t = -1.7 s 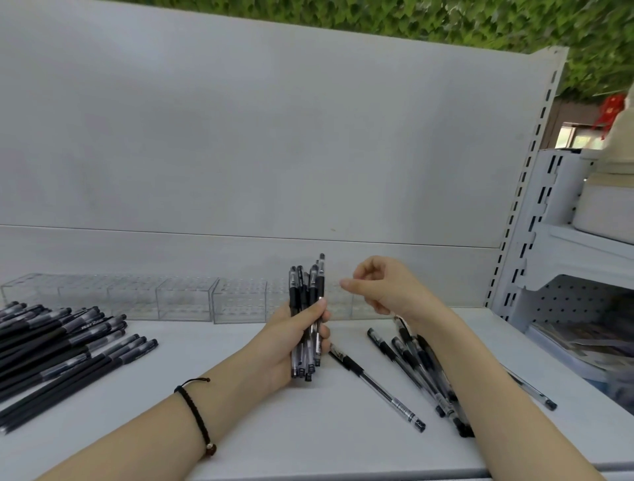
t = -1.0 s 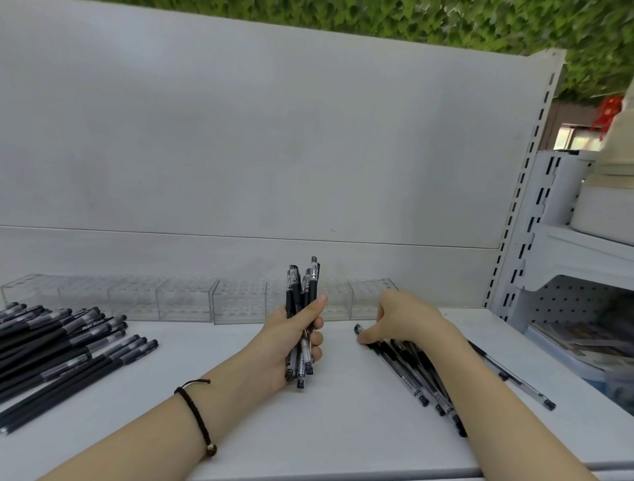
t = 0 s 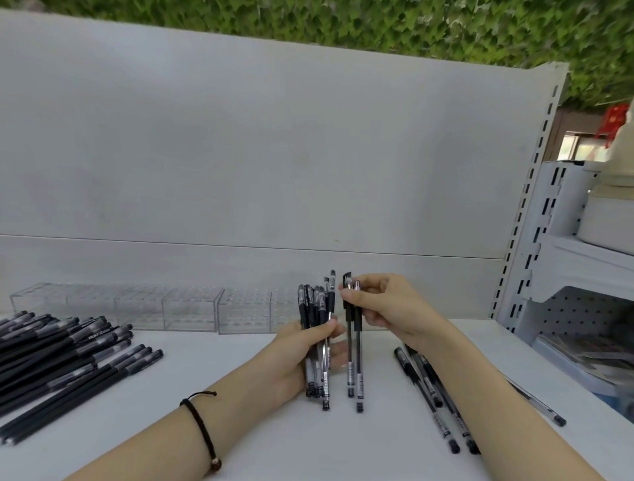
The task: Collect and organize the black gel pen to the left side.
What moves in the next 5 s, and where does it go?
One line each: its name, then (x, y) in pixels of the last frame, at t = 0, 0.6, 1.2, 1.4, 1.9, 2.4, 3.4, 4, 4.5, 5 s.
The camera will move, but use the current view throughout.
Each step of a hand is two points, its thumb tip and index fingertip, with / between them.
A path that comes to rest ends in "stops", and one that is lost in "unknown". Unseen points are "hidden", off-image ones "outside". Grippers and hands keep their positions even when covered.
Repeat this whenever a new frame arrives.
bunch of black gel pens: (317, 337) (321, 317) (313, 315) (297, 308) (146, 279) (21, 244) outside outside outside outside
pair of black gel pens: (354, 340) (336, 317) hidden hidden hidden hidden hidden hidden hidden hidden
black gel pen: hidden hidden hidden hidden hidden (62, 236) (44, 247) (27, 253) (28, 256) (29, 259)
black gel pen: hidden hidden hidden hidden hidden hidden hidden outside (3, 232) (15, 239)
left hand: (342, 323)/(346, 321) (347, 309)/(342, 295) (333, 325)/(331, 326) (323, 314)/(317, 313) (157, 301)/(156, 292) (48, 245)/(61, 245) outside outside (6, 247)/(20, 247) outside
right hand: (341, 294)/(339, 292) (332, 282)/(338, 264) (336, 287)/(337, 296) (335, 288)/(332, 291) (226, 298)/(235, 290) (75, 224)/(73, 238) (54, 235)/(55, 241) (22, 216)/(39, 236) (7, 210)/(9, 211) (24, 227)/(30, 226)

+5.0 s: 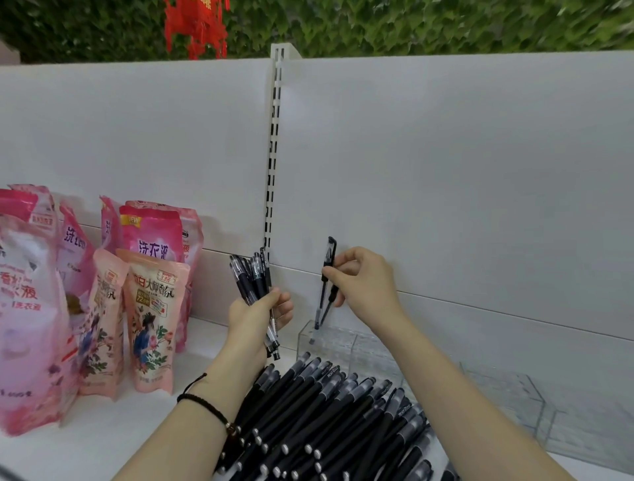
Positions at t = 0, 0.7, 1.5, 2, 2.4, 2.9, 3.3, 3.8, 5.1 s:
bunch of black gel pens: (261, 300) (276, 299) (275, 298) (274, 300) (272, 297) (277, 296) (289, 295) (257, 306) (282, 293)
black gel pen: (329, 303) (337, 297) (323, 296) (328, 292) (325, 290) (324, 300) (324, 300) (324, 300) hidden
black gel pen: (325, 281) (315, 305) (315, 305) (315, 305) (315, 305) (315, 305) (315, 305) (315, 305) hidden
black gel pen: hidden hidden (295, 285) (296, 287) (293, 284) (301, 279) (316, 287) (307, 293) hidden
left hand: (279, 291)/(280, 292) (297, 285)/(294, 290) (299, 281)/(301, 284) (299, 282)/(300, 286) (296, 279)/(296, 282) (305, 278)/(306, 278) (316, 288)/(320, 289) (273, 286)/(279, 298) (304, 275)/(307, 279)
right hand: (326, 268)/(334, 267) (333, 279)/(352, 303) (329, 278)/(329, 273) (332, 267)/(338, 284) (329, 262)/(338, 273) (326, 245)/(329, 270) (324, 246)/(335, 256) (321, 259)/(329, 266) (317, 245)/(325, 262)

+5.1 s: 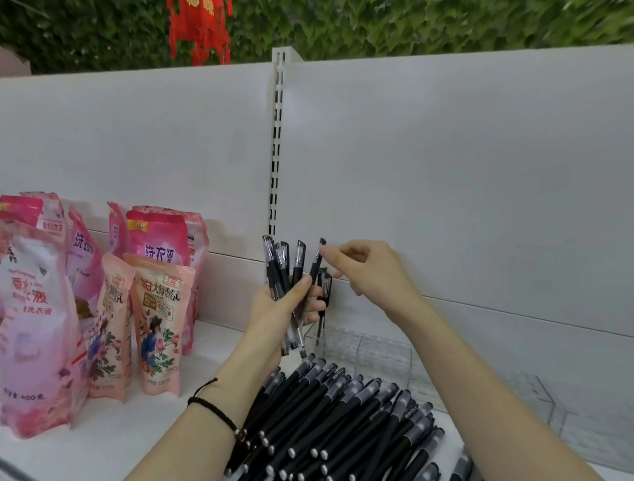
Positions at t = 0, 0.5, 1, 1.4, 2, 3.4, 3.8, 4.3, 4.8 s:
bunch of black gel pens: (286, 295) (279, 299) (283, 302) (296, 300) (271, 302) (273, 304) (288, 298) (276, 292) (289, 297)
black gel pen: (311, 281) (354, 283) (336, 304) (334, 308) hidden hidden hidden hidden hidden
black gel pen: hidden hidden hidden (319, 289) (342, 285) hidden hidden hidden hidden
black gel pen: hidden hidden hidden hidden hidden hidden (301, 290) (341, 269) (351, 293)
left hand: (309, 276)/(311, 280) (291, 276)/(297, 286) (294, 279)/(298, 287) (318, 280)/(328, 289) (278, 277)/(281, 287) (285, 282)/(295, 286) (299, 280)/(299, 289) (289, 277)/(301, 293) (295, 280)/(302, 298)
right hand: (321, 246)/(329, 263) (361, 249)/(359, 257) (338, 278)/(348, 289) (331, 260)/(334, 274) (351, 246)/(349, 249) (337, 250)/(346, 260) (315, 271)/(351, 292) (357, 237)/(358, 248) (353, 265)/(362, 275)

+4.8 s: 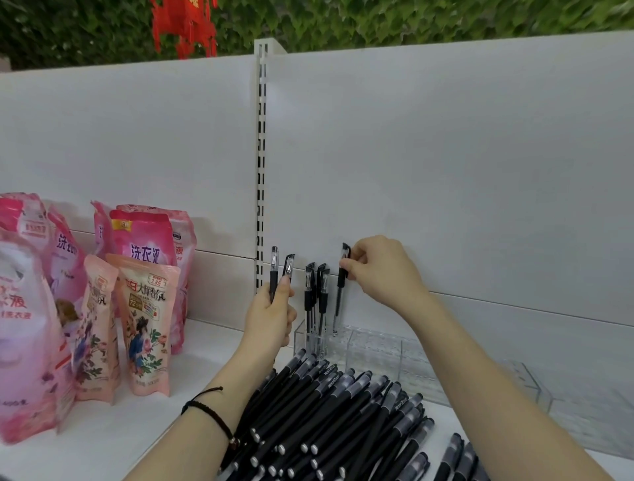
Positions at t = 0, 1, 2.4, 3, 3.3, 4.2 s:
black gel pen: (340, 288) (334, 303) hidden hidden hidden hidden
black gel pen: (284, 293) (350, 269) hidden hidden hidden hidden
black gel pen: (273, 290) (275, 288) (351, 271) (339, 293) (334, 308) hidden
left hand: (284, 276)/(291, 294) (279, 268)/(294, 297) (321, 319)/(305, 323) (324, 341)/(303, 337) (320, 338)/(301, 335) outside
right hand: (342, 259)/(351, 270) (359, 234)/(356, 237) (358, 227)/(362, 243) (341, 253)/(350, 267) (327, 298)/(357, 312) outside

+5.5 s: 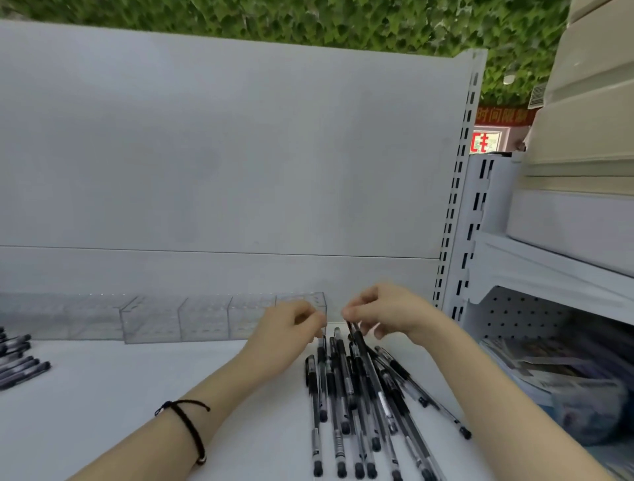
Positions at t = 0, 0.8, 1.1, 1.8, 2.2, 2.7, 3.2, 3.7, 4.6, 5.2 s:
bunch of black gel pens: (323, 372) (318, 334) (308, 334) (319, 339) (310, 327) (314, 328) (307, 325) (322, 329) (312, 325) (310, 325)
few black gel pens: hidden (359, 383) (372, 375) (332, 322) hidden hidden hidden hidden hidden hidden
pair of black gel pens: (416, 387) (416, 387) (416, 387) (416, 387) (416, 387) (382, 365) (384, 364) (330, 329) hidden hidden
few black gel pens: hidden hidden hidden hidden hidden hidden hidden (409, 421) (405, 413) (396, 374)
left hand: (322, 311)/(326, 326) (319, 309)/(332, 313) (309, 309)/(322, 312) (327, 305)/(347, 322) (321, 299)/(331, 314) (327, 308)/(340, 315) (320, 301)/(329, 311) (334, 308)/(349, 318) (330, 306)/(329, 312) (328, 307)/(327, 311)
right hand: (342, 318)/(345, 317) (327, 344)/(362, 350) (329, 350)/(341, 348) (328, 296)/(327, 292) (345, 307)/(362, 316) (354, 348)/(363, 344) (356, 356)/(361, 348) (329, 296)/(332, 299) (360, 369)/(374, 361) (359, 359)/(378, 350)

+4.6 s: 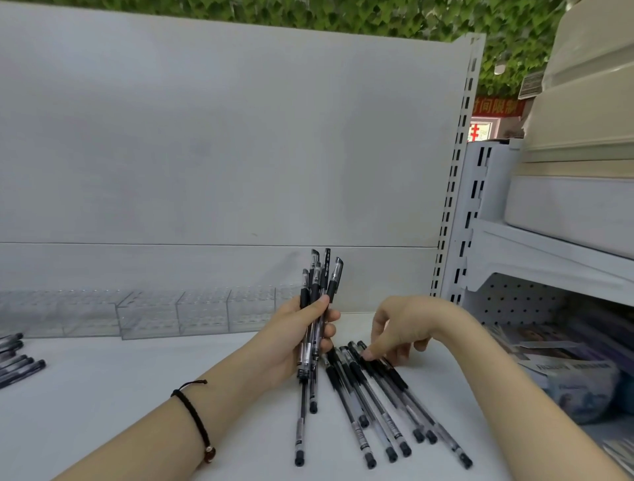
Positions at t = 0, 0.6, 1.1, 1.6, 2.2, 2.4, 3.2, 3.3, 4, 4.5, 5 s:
bunch of black gel pens: (314, 315) (311, 316) (305, 315) (320, 321) (300, 312) (301, 312) (261, 299) (239, 301) (211, 309) (78, 297) outside
few black gel pens: (408, 399) (398, 361) (387, 337) (334, 316) hidden hidden hidden hidden hidden hidden hidden
pair of black gel pens: hidden (378, 388) (378, 388) (378, 388) (404, 376) (403, 370) (281, 275) (261, 279) hidden hidden hidden
left hand: (331, 296)/(331, 302) (329, 297)/(329, 301) (327, 294)/(329, 304) (338, 296)/(347, 310) (327, 288)/(320, 298) (328, 290)/(322, 303) (304, 306)/(296, 290) (280, 311)/(273, 292) (241, 302)/(230, 302) (106, 299)/(103, 293) outside
right hand: (362, 357)/(376, 349) (361, 348)/(379, 339) (353, 315)/(365, 312) (327, 289)/(334, 292) (355, 362)/(369, 353) (357, 355)/(370, 348) (274, 259)/(289, 261) (255, 265)/(272, 270) (252, 298)/(262, 295) (186, 321)/(198, 300) outside/(9, 287)

